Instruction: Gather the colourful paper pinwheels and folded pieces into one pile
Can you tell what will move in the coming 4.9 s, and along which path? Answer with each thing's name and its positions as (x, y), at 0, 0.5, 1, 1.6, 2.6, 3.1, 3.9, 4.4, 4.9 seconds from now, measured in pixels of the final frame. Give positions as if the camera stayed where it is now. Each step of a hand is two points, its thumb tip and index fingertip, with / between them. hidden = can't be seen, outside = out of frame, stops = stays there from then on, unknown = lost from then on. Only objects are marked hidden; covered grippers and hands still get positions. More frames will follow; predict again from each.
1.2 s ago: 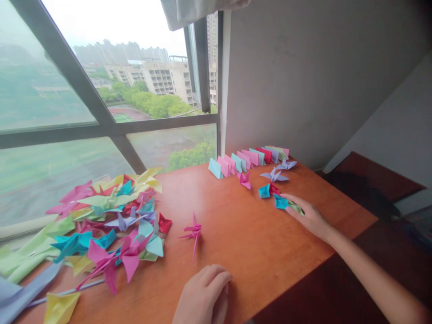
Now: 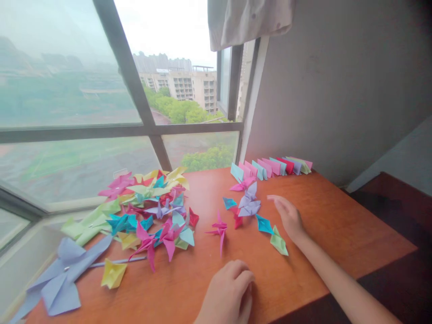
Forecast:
magenta paper crane: (169, 236) (169, 236) (169, 236) (169, 236) (149, 235) (150, 261) (151, 268) stops
pink paper crane: (242, 185) (212, 191) (188, 193) stops
lavender paper crane: (248, 208) (227, 216) (196, 213) stops
lavender paper crane: (250, 193) (224, 201) (204, 195) stops
green paper boat: (278, 241) (278, 241) (278, 241) (209, 237) (200, 244) (194, 241) stops
teal paper boat: (264, 225) (264, 225) (264, 225) (201, 224) (196, 225) stops
light blue paper plane: (237, 172) (237, 172) (237, 172) (237, 172) (237, 172) (237, 172) (237, 172) (240, 176) (242, 183)
left hand: (244, 291)/(256, 290) (249, 292)/(255, 292) (237, 278)/(240, 252) (193, 295)/(204, 285) (146, 241)/(150, 237) (133, 286)/(135, 266) (195, 302)/(207, 302) (196, 298)/(205, 303) (192, 307)/(205, 303)
right hand: (273, 201)/(266, 198) (221, 184)/(218, 182) (244, 205)/(241, 199) (210, 244)/(207, 223) (206, 244)/(201, 243) (208, 242)/(200, 239) (242, 175)/(248, 169) (249, 176)/(248, 176) (252, 184)/(252, 183)

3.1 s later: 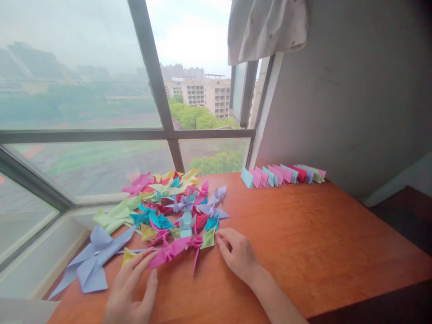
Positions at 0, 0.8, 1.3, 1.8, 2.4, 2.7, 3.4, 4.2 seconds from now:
light blue paper plane: (246, 178) (246, 178) (251, 180) (253, 187) (209, 209) (143, 237) (139, 249) (139, 249)
pink paper plane: (255, 178) (257, 177) (255, 175) (256, 179) (207, 192) (145, 215) (135, 207) (135, 207)
pink paper plane: (262, 177) (262, 176) (261, 172) (262, 176) (218, 182) (166, 197) (167, 213) (163, 213)
left hand: (156, 272)/(158, 254) (211, 293)/(221, 295) (211, 290)/(219, 296) (206, 299)/(219, 297) (208, 303)/(219, 298) (211, 295)/(223, 293) stops
right hand: (221, 240)/(214, 237) (254, 179)/(260, 174) (260, 180)/(259, 180) (264, 188)/(264, 188) (226, 202)/(222, 201) (161, 226)/(154, 229) (161, 232)/(164, 232) (148, 208)/(142, 213)

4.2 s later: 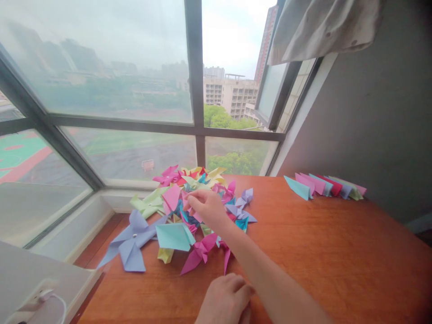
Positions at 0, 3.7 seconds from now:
right hand: (189, 199)/(183, 203) (322, 188)/(325, 187)

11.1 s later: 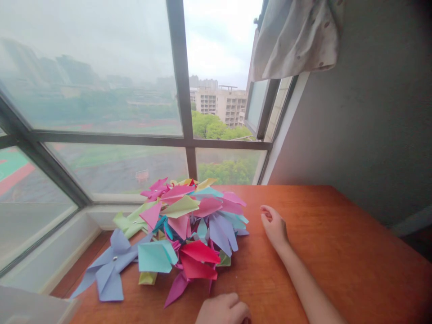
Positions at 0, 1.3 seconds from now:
light blue paper plane: (236, 221) (250, 219)
green paper plane: (180, 207) (213, 209)
right hand: (264, 213)/(261, 207) (258, 221)/(252, 214)

